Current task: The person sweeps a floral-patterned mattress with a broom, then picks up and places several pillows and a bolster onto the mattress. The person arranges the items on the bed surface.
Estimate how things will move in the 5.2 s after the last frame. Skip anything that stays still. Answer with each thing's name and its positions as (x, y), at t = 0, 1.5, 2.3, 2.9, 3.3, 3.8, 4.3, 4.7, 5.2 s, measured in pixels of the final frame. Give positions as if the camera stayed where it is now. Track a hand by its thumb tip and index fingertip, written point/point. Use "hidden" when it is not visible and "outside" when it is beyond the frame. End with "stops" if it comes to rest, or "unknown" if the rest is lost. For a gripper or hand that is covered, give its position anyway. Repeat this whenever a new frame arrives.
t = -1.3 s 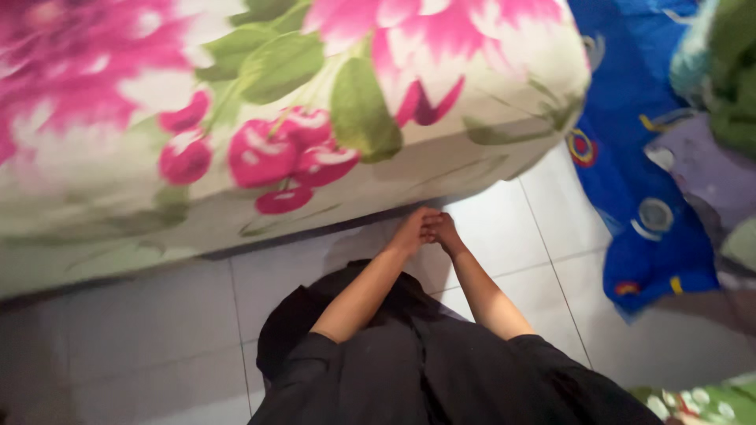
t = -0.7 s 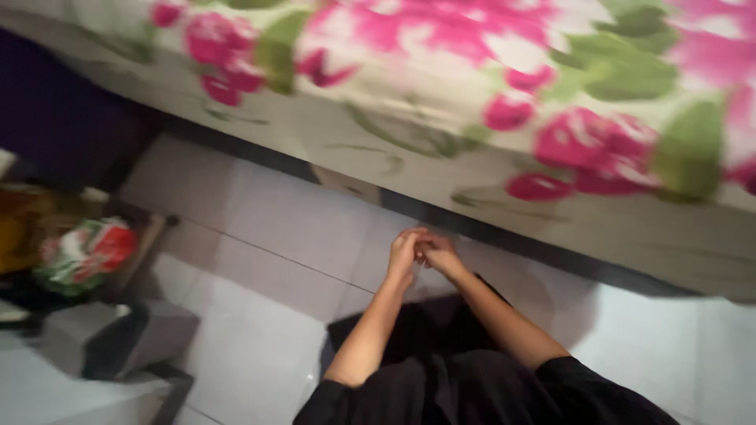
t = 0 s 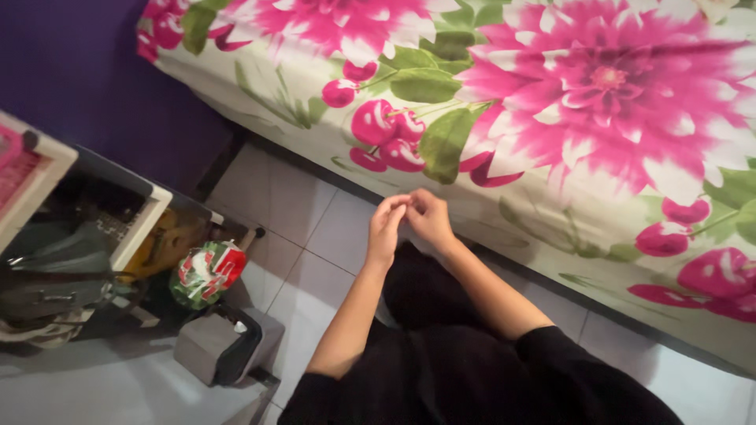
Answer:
left hand: (402, 207)/(408, 200) outside (497, 19)/(489, 2) (391, 13)/(383, 44) outside/(434, 20) outside/(373, 28) (346, 5)/(326, 48) (270, 83)/(264, 119) (237, 121)/(233, 147)
right hand: (408, 205)/(406, 203) outside (477, 9)/(482, 28) (371, 48)/(383, 54) (435, 21)/(448, 30) (368, 15)/(380, 24) (319, 37)/(331, 52) (255, 101)/(263, 113) (225, 125)/(233, 133)

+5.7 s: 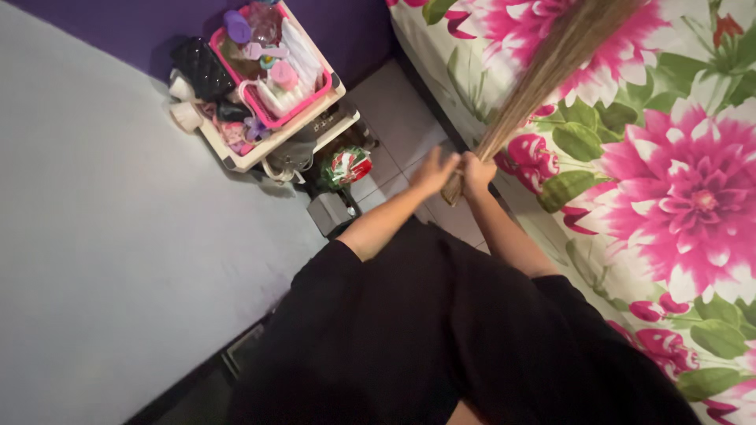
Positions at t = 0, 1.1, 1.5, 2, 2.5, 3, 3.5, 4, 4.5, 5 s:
brown stick broom: (539, 80) (679, 148) (672, 134) (647, 65) outside (749, 155) outside outside outside outside
left hand: (458, 155)/(434, 142) (291, 138)/(278, 126) (326, 126)/(310, 123) (579, 154)/(560, 158) outside (650, 269)/(640, 262) (727, 385)/(711, 377) outside outside outside
right hand: (465, 156)/(470, 157) (530, 188)/(538, 193) (529, 178)/(537, 184) (553, 151)/(559, 151) outside (628, 253)/(631, 253) (711, 360)/(703, 366) outside outside outside

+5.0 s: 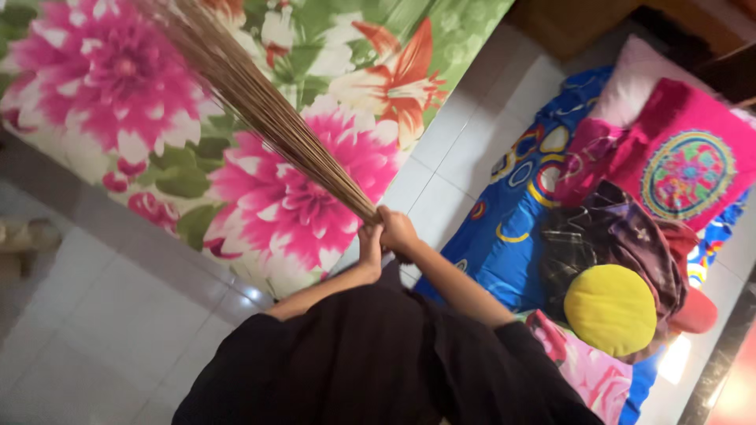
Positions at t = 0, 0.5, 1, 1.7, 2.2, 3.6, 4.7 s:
brown stick broom: (269, 116) (381, 47) outside outside outside outside outside
left hand: (378, 226)/(377, 222) (459, 119)/(443, 124) outside/(486, 7) outside outside outside outside
right hand: (369, 230)/(377, 217) (429, 122)/(434, 125) (481, 1)/(490, 4) outside outside outside outside

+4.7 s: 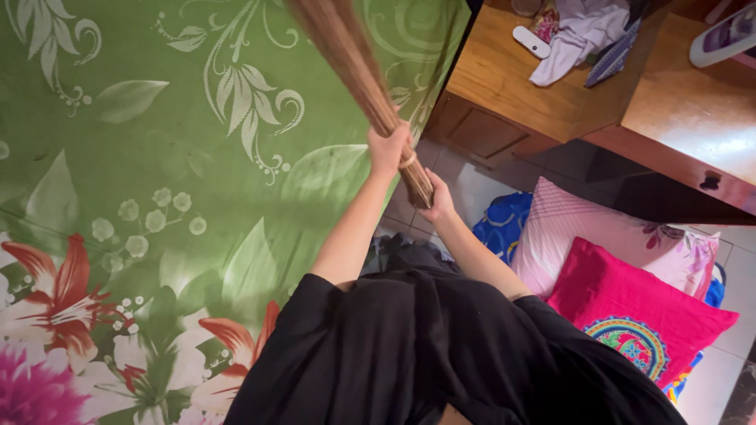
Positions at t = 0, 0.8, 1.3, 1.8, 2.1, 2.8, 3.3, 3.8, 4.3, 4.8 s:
brown stick broom: (357, 73) (394, 62) (392, 62) (374, 56) (393, 54) (396, 59) (349, 64) (165, 167) (194, 125) (181, 69)
left hand: (404, 126)/(396, 111) (411, 150)/(407, 145) (417, 146)/(412, 143) (406, 136)/(402, 133) (412, 146)/(407, 140) (409, 154)/(403, 143) (387, 162)/(385, 153) (301, 205)/(302, 200) (302, 139)/(300, 136) (310, 106)/(315, 109)
right hand: (435, 169)/(413, 168) (414, 159)/(394, 156) (411, 155)/(392, 146) (418, 160)/(391, 155) (412, 156)/(387, 148) (411, 161)/(386, 152) (366, 154)/(362, 151) (283, 218)/(273, 213) (274, 156)/(274, 161) (295, 117)/(295, 118)

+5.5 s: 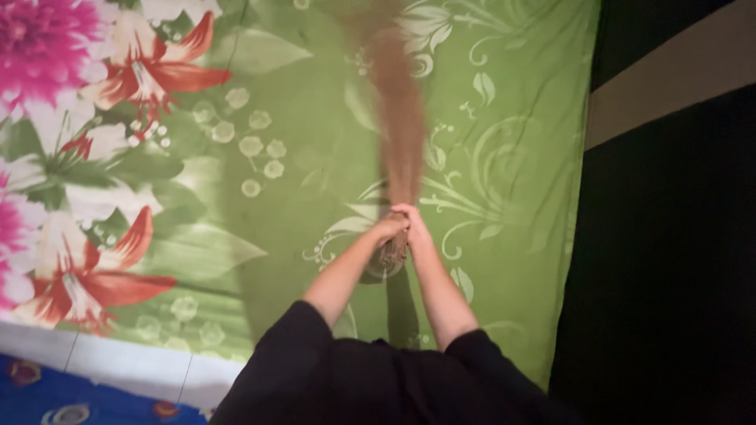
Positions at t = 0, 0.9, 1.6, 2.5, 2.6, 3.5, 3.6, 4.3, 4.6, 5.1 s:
brown stick broom: (399, 130) (392, 90) (432, 146) (509, 286) (463, 265) (212, 298) (201, 300) (85, 251) outside outside
left hand: (416, 218)/(417, 214) (410, 189)/(397, 183) (431, 253)/(423, 248) (433, 393)/(440, 378) (408, 393)/(418, 384) outside/(256, 408) outside/(250, 412) (125, 347)/(142, 342) (18, 331)/(29, 322) outside
right hand: (390, 203)/(386, 205) (398, 168)/(398, 169) (417, 234)/(420, 232) (429, 360)/(437, 356) (401, 365)/(414, 353) outside/(237, 416) outside/(227, 420) (127, 356)/(135, 352) (17, 346)/(23, 338) outside

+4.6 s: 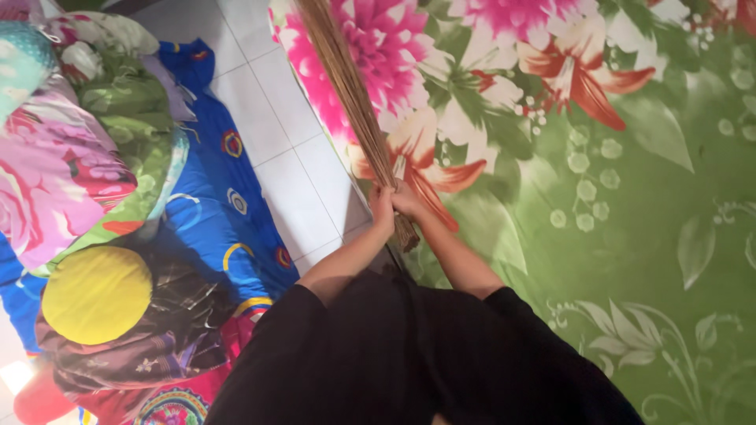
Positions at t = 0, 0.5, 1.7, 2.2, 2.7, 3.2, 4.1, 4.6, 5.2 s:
brown stick broom: (352, 94) (359, 19) outside outside outside outside outside outside outside
left hand: (389, 183)/(387, 178) (323, 103)/(320, 98) outside outside outside outside outside outside outside
right hand: (377, 190)/(375, 185) (314, 111)/(315, 110) outside outside outside outside outside outside outside

